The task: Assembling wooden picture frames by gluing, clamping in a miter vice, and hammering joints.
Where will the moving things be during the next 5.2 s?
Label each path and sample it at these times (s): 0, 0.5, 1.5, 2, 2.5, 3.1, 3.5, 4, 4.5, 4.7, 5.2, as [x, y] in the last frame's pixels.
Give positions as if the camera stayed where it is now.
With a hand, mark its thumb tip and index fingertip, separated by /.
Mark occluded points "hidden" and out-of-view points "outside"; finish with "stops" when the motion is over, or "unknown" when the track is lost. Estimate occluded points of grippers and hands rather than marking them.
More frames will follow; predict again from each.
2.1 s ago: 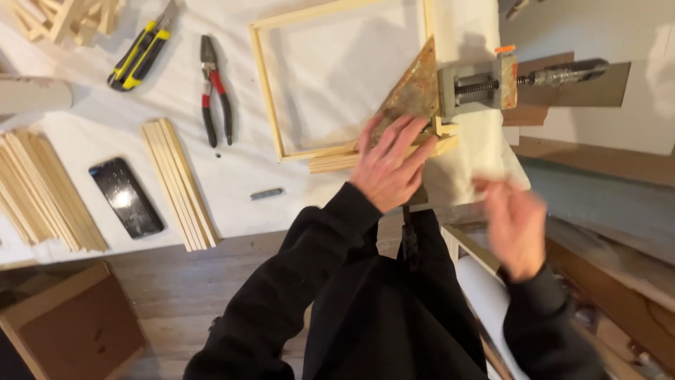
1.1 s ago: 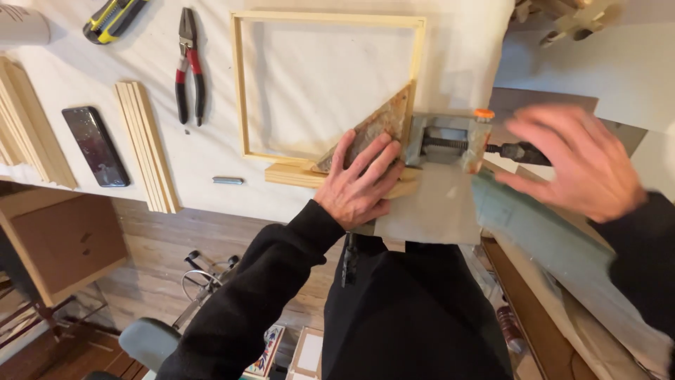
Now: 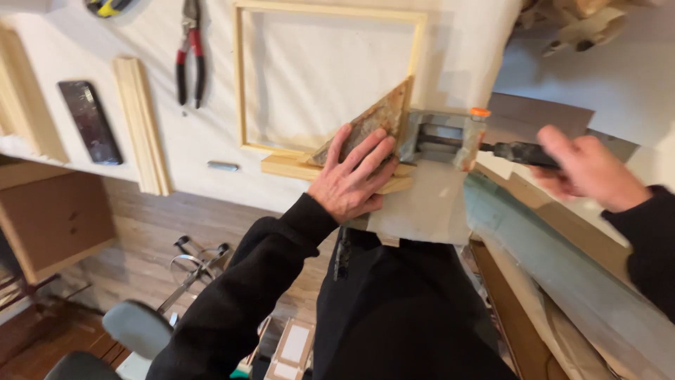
rusty triangular plate: [378, 121] [379, 123] [371, 123] [374, 119] [372, 117] [356, 135] stops
black vice screw handle: [529, 154] [530, 156] [509, 154] [493, 166] stops
black vice screw handle: [342, 256] [342, 256] [342, 256] [338, 262] [358, 282] stops
thick wooden spacer strip: [327, 174] [327, 174] [327, 174] [327, 174] [327, 174] [333, 185] [325, 182] [324, 176] [323, 176] [322, 174] [313, 168]
left hand: [378, 198]/[397, 161] [377, 200]/[396, 163] [372, 199]/[389, 165] [362, 196]/[376, 160] [364, 196]/[376, 163] [280, 164]/[299, 156] [287, 164]/[302, 156] [290, 164]/[303, 154] [285, 165]/[301, 157] [281, 162]/[299, 155] [281, 158]/[296, 150]
right hand: [540, 154]/[535, 159] [548, 143]/[543, 162] [496, 169]/[518, 142] [342, 264]/[329, 257] [329, 247]/[373, 253] [326, 206]/[384, 195] [334, 209]/[375, 197] [334, 211]/[370, 196] [336, 215]/[373, 197] [337, 216]/[375, 198] [399, 190]/[418, 193]

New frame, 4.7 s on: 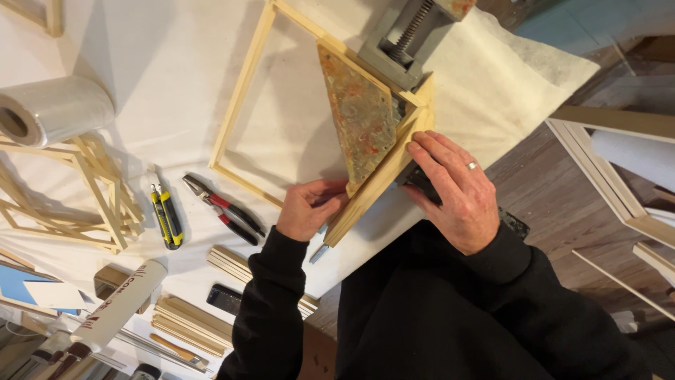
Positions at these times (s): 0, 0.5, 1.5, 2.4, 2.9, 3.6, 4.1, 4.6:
rectangular light wooden picture frame: [310, 116] [307, 116] [303, 114] [301, 122] [293, 124] [301, 126] [295, 145] [295, 145]
black vice screw handle: outside outside outside outside outside outside [479, 13] [485, 10]
black vice screw handle: [514, 224] [514, 224] [514, 224] [514, 224] [476, 221] [470, 220] [471, 228] [460, 220]
thick wooden spacer strip: [380, 176] [364, 179] stops
left hand: [340, 200]/[347, 182] [339, 198]/[344, 182] [334, 199]/[339, 180] [331, 199]/[335, 181] [328, 203]/[334, 188] [331, 203]/[337, 184] [468, 241]/[461, 230] [466, 207]/[467, 218]
right hand: [410, 190]/[412, 142] [428, 114]/[448, 96] [414, 106]/[428, 99] [475, 136]/[483, 119] [471, 224]/[472, 203] [488, 210]/[464, 216] [480, 22]/outside [486, 27]/outside

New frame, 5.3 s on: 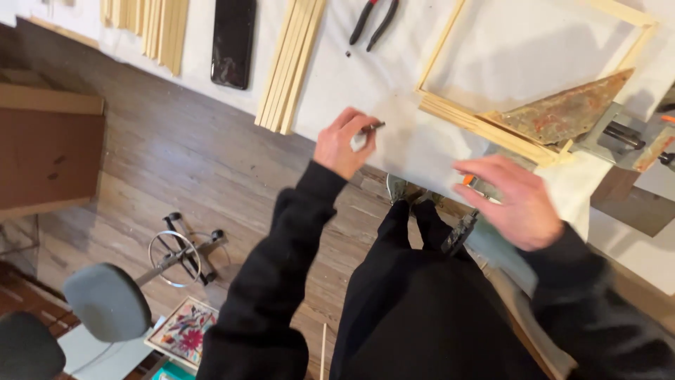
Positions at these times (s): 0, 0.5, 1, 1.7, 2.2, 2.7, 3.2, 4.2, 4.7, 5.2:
small strip of metal nails: [369, 128] [413, 195] [440, 216] [395, 140] [383, 121] stops
left hand: [368, 128]/[373, 120] [417, 198]/[418, 197] [435, 218]/[436, 219] [407, 151]/[408, 142] [496, 201]/[504, 185] [645, 248]/[668, 238] outside [634, 263]/[638, 250] [597, 186]/[611, 176] [588, 157]/[594, 149]
right hand: [458, 190]/[458, 166] [431, 206]/[423, 187] [456, 228]/[455, 212] [507, 211]/[504, 214] [559, 221]/[554, 234] [630, 238]/[636, 259] [660, 250]/[655, 265] [650, 268]/[657, 255] outside unknown

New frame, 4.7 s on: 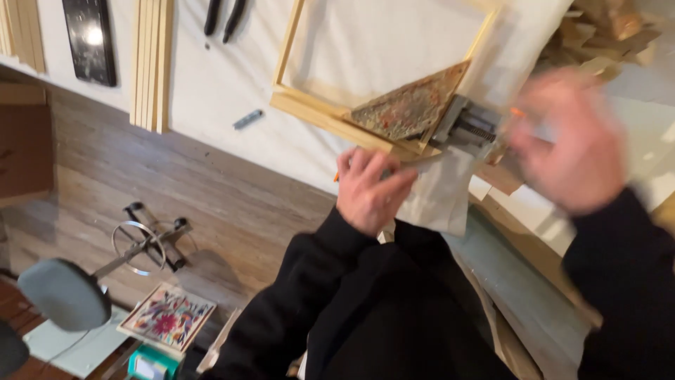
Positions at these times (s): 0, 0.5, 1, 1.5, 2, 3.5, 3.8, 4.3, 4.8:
hammer with wooden handle: hidden hidden [498, 197] [458, 212] [435, 198] [487, 237] [472, 210] [459, 197] [456, 197]
left hand: [412, 188]/[417, 180] [419, 158]/[421, 151] [410, 157]/[410, 154] [406, 156]/[402, 154] [404, 157]/[400, 153] [412, 149]/[417, 100] [415, 146]/[418, 98] [413, 149]/[416, 96] [409, 152]/[414, 99]

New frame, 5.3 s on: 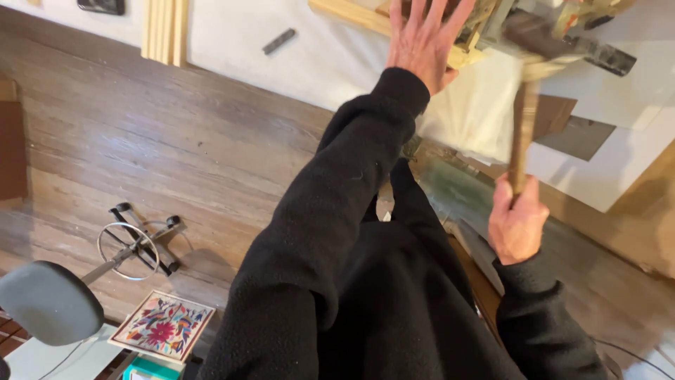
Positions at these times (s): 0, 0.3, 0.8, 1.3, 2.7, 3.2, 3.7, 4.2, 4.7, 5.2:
hammer with wooden handle: [526, 106] [577, 116] [607, 102] [549, 95] outside outside stops
black vice screw handle: [605, 56] [605, 56] [605, 56] [605, 56] [605, 56] [643, 38] [616, 52] [673, 13] [657, 31] [646, 44]
left hand: [456, 67]/outside [458, 65]/outside [452, 87]/[468, 18] [447, 81]/[462, 44] [478, 92]/[483, 65] [416, 157]/[389, 163] [420, 163]/[407, 173] [389, 163]/[408, 172] [393, 174]/[397, 177] [396, 170]/[399, 177]
right hand: [506, 181]/[507, 183] [522, 186]/[523, 184] [584, 183]/[571, 188] [565, 161]/[558, 163] outside [627, 35]/[626, 29] [599, 63]/[604, 60] [638, 51]/[654, 30] [635, 55]/[623, 53] [632, 53]/[605, 84]

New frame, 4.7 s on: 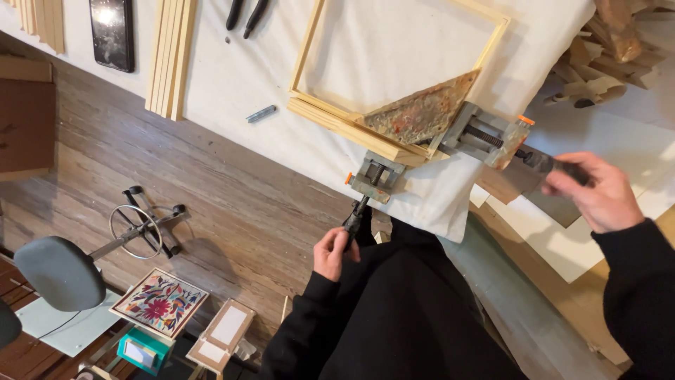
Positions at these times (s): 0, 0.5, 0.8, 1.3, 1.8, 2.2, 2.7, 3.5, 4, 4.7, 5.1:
rectangular light wooden picture frame: [397, 57] [397, 57] [397, 57] [397, 57] [390, 62] [398, 56] [375, 32] [112, 61] outside outside outside
rusty triangular plate: [423, 114] [423, 114] [423, 114] [428, 110] [378, 63] stops
black vice screw handle: [351, 227] [348, 228] [344, 235] [343, 237] [340, 241] [340, 241] [340, 241] [340, 241] [340, 241] hidden hidden
left hand: [344, 232]/[350, 234] [345, 231]/[350, 235] [336, 220]/[349, 246] [417, 145]/[428, 89] [371, 106]/[362, 97] [349, 135]/[348, 97] outside outside unknown
right hand: [559, 172]/[554, 166] [565, 164]/[543, 183] [550, 187]/[554, 168] [569, 159]/[576, 151] [495, 46]/[513, 9] [516, 2]/outside outside unknown

